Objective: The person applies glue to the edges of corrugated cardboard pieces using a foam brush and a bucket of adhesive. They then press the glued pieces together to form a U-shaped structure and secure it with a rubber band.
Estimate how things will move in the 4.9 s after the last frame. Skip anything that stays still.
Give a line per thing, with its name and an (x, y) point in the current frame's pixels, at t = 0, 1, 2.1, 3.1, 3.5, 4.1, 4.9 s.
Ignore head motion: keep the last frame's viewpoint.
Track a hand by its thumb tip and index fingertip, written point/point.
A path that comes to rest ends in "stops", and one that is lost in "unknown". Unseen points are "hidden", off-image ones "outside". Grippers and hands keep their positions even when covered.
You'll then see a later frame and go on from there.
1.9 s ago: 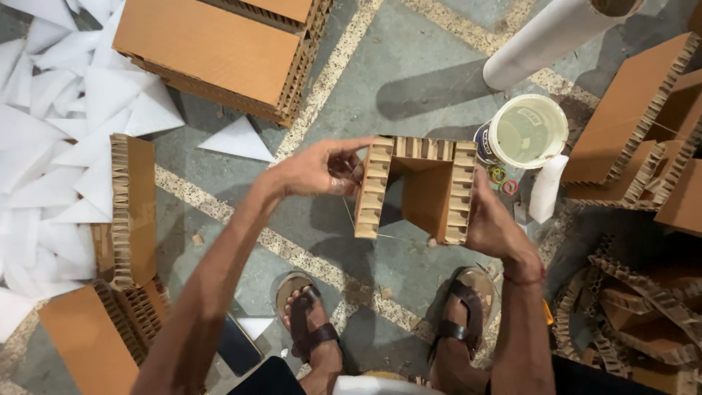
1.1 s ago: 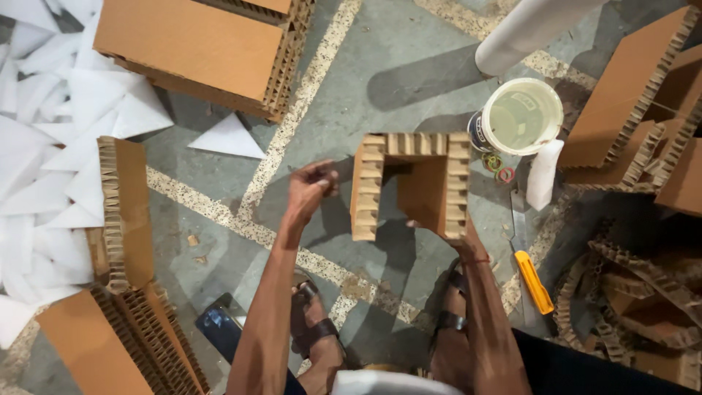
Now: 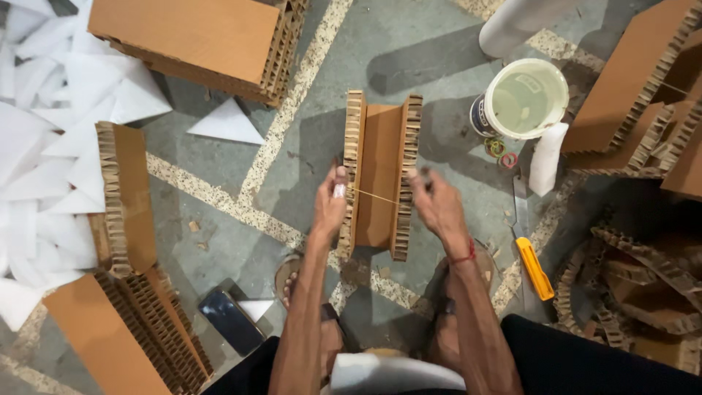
left hand: (342, 172)/(337, 163) (357, 169)/(345, 143) (364, 138)/(357, 121) (365, 136)/(360, 113) stops
right hand: (410, 177)/(425, 173) (406, 170)/(414, 149) (407, 145)/(432, 123) (412, 155)/(428, 135) (391, 173)/(431, 141) (421, 188)/(417, 187) (409, 176)/(423, 157)

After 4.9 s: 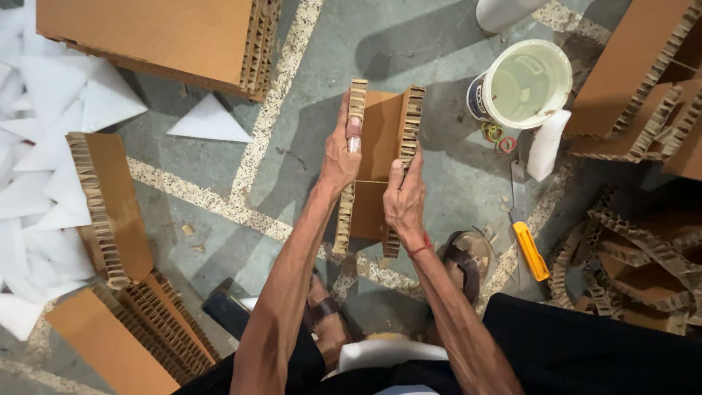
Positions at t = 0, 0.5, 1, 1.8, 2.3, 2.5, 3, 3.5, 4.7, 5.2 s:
left hand: (354, 118)/(346, 89) (354, 119)/(346, 90) (354, 122)/(346, 93) (356, 121)/(347, 91) (355, 120)/(345, 90) (355, 121)/(345, 91) (354, 120)/(345, 90) (354, 119)/(346, 90) (341, 159)/(337, 161) (356, 172)/(345, 162)
right hand: (399, 160)/(416, 136) (398, 163)/(415, 139) (397, 166)/(415, 142) (398, 164)/(416, 139) (398, 165)/(416, 140) (397, 164)/(415, 140) (397, 164)/(414, 139) (396, 164)/(413, 140) (360, 176)/(371, 175) (370, 171)/(377, 170)

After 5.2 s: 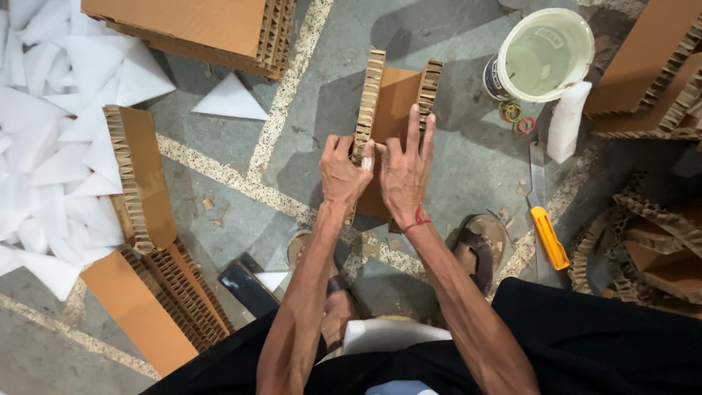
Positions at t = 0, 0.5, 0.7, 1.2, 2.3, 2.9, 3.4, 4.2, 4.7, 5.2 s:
U-shaped honeycomb cardboard piece: (391, 143) (387, 140) (386, 139) (387, 138) (395, 133) (393, 128) (391, 131) (398, 130) (394, 130) (393, 136)
thin yellow rubber band: (377, 145) (374, 139) (376, 137) (378, 134) (382, 133) (399, 115) (392, 117) (388, 116) (394, 116) (394, 120)
left hand: (368, 144)/(357, 135) (350, 126)/(348, 139) (353, 125)/(351, 137) (360, 122)/(356, 118) (391, 202)/(357, 140) (412, 216)/(356, 139) (407, 214)/(353, 137) (404, 217)/(355, 135) (407, 213)/(355, 135) (405, 197)/(358, 135)
right hand: (382, 144)/(389, 143) (388, 143)/(399, 114) (388, 143)/(400, 114) (390, 142)/(402, 113) (397, 139)/(396, 135) (446, 104)/(445, 103) (442, 138)/(446, 128) (442, 114)/(435, 124) (469, 77)/(472, 69) (361, 136)/(446, 93)

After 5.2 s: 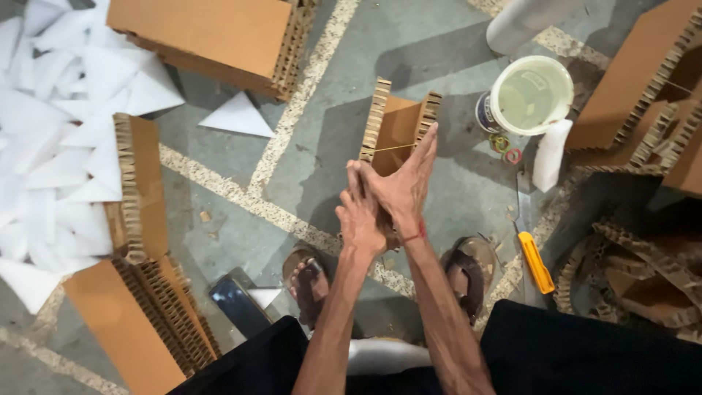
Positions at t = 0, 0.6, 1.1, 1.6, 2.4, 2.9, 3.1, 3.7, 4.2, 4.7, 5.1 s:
U-shaped honeycomb cardboard piece: (393, 162) (389, 166) (385, 163) (389, 157) (384, 160) (378, 162) (378, 163) (384, 157) (384, 167) (389, 167) (400, 175)
thin yellow rubber band: (394, 148) (389, 152) (393, 149) (392, 130) (391, 131) (398, 133) (400, 134) (395, 132) (394, 132) (398, 124) (401, 109)
left hand: (401, 220)/(359, 161) (358, 208)/(361, 186) (371, 155)/(374, 149) (348, 121)/(351, 112) (354, 135)/(350, 124) (353, 125)/(358, 113) (355, 136)/(358, 125) (339, 122)/(341, 119) (352, 145)/(352, 144) (350, 160)/(352, 162) (344, 159)/(359, 142)
right hand: (363, 161)/(442, 126) (351, 163)/(435, 128) (367, 156)/(437, 127) (352, 159)/(434, 123) (358, 161)/(442, 125) (361, 166)/(443, 128) (361, 165)/(443, 128) (357, 161)/(438, 124) (355, 162)/(447, 126) (422, 186)/(417, 177) (443, 198)/(431, 173)

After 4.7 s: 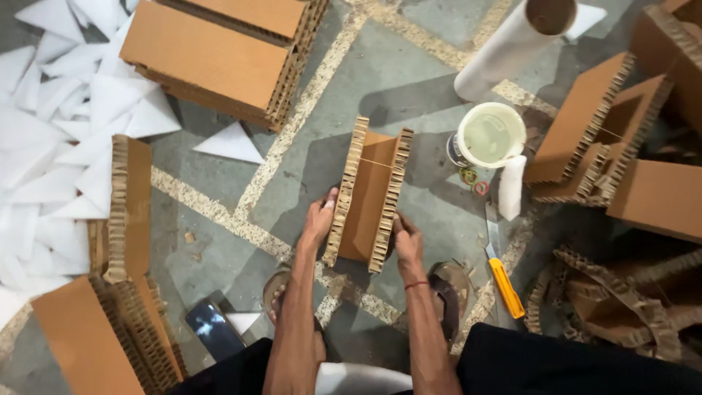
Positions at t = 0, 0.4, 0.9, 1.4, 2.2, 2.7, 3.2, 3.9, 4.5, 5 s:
U-shaped honeycomb cardboard piece: (367, 195) (374, 187) outside outside hidden hidden outside outside outside outside
thin yellow rubber band: (375, 163) (375, 142) (689, 83) hidden hidden hidden hidden hidden hidden hidden
left hand: (334, 191)/(336, 196) (328, 182)/(341, 172) (483, 206)/(492, 156) (629, 204)/(608, 168) (420, 161)/(420, 148) (322, 176)/(327, 166) (322, 141)/(323, 143) (336, 158)/(335, 162) (340, 163)/(340, 169) (345, 178)/(342, 183)
right hand: (397, 216)/(394, 210) (411, 213)/(402, 195) (569, 345)/(567, 246) outside outside unknown

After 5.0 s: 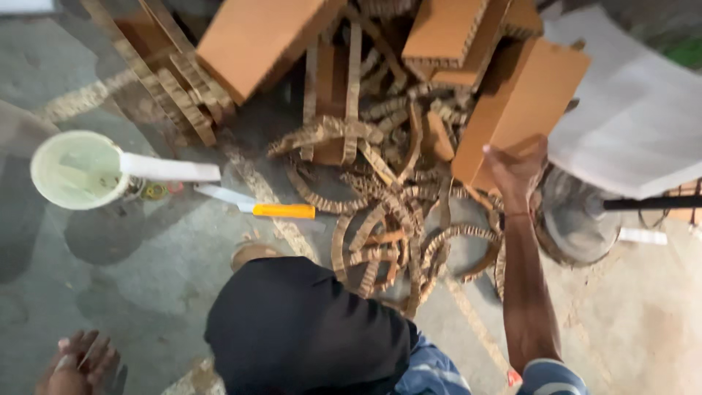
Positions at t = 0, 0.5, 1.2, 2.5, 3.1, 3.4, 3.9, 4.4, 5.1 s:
U-shaped honeycomb cardboard piece: (520, 115) (519, 147) (487, 148) hidden hidden hidden hidden hidden hidden
white foam glue brush: (170, 169) (170, 169) (170, 169) (170, 169) (170, 169) (170, 169) (136, 145) outside (8, 145)
left hand: (60, 340)/(78, 334) (68, 348)/(87, 342) (36, 363)/(60, 350) outside outside outside outside outside outside
right hand: (490, 148)/(541, 132) (493, 178)/(551, 165) (480, 188)/(516, 180) outside (32, 323)/(24, 329) (63, 300)/(69, 298) (107, 148)/(108, 155) outside outside

